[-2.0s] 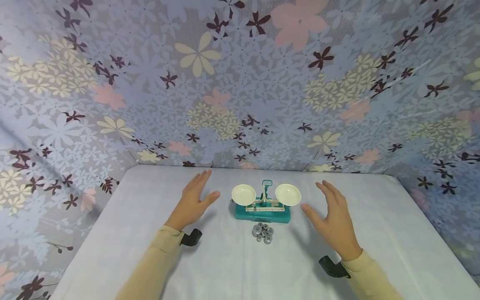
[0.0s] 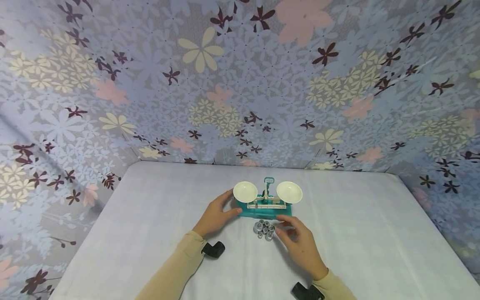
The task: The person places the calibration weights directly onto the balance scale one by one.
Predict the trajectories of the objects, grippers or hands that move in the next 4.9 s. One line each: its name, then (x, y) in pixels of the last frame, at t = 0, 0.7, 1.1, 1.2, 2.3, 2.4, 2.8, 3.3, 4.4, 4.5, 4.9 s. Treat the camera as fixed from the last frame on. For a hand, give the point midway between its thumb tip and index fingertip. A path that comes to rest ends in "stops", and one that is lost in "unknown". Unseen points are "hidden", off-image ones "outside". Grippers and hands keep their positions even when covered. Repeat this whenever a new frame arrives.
silver calibration weight: (271, 228) (271, 228) (271, 228) (270, 228) (272, 229) (272, 229) (273, 228) (271, 223) (257, 207) (255, 205) (253, 202)
right hand: (281, 222) (279, 225) (278, 226) (278, 226) (280, 225) (280, 224) (281, 222) (278, 218) (264, 204) (263, 203) (260, 199)

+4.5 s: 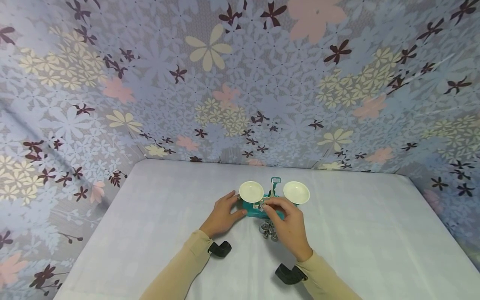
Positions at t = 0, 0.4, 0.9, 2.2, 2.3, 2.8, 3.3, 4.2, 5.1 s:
silver calibration weight: (262, 206) (259, 202) (255, 198) (247, 192) stops
right hand: (269, 204) (266, 199) (262, 195) (253, 189) stops

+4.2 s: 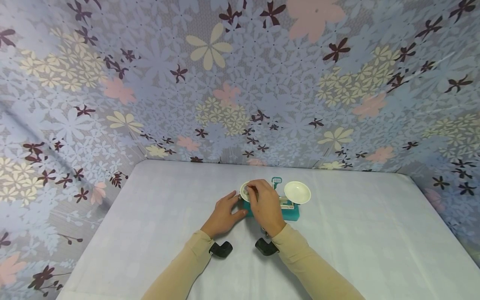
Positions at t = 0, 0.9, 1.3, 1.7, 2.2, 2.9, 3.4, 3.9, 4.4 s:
right hand: (253, 186) (254, 187) (258, 190) (265, 194) (271, 203) (278, 216) (283, 224) (283, 227) (282, 230)

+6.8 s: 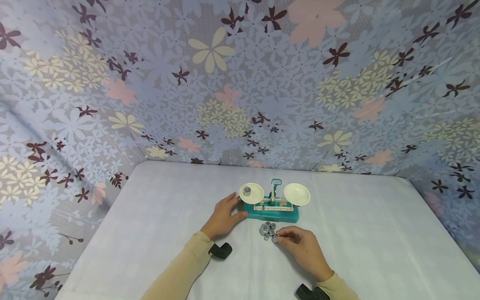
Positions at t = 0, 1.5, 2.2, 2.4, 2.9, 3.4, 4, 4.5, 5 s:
silver calibration weight: (275, 238) (272, 231) (268, 224) (267, 222) (265, 217) (262, 211) (259, 206) (257, 202) (256, 198)
right hand: (282, 235) (279, 228) (274, 220) (273, 219) (271, 214) (269, 210) (266, 204) (263, 200) (261, 196)

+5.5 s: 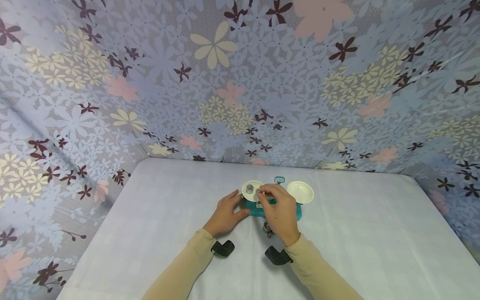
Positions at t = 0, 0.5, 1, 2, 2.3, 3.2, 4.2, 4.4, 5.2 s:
right hand: (263, 191) (262, 189) (262, 186) (260, 182) (260, 182) (260, 185) (270, 196) (273, 199) (279, 214)

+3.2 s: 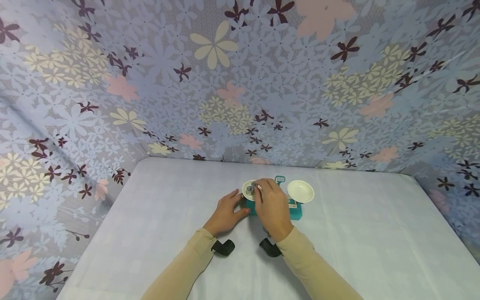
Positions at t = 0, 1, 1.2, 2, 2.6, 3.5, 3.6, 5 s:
right hand: (261, 185) (271, 195) (273, 199) (279, 214) (282, 223) (280, 227) stops

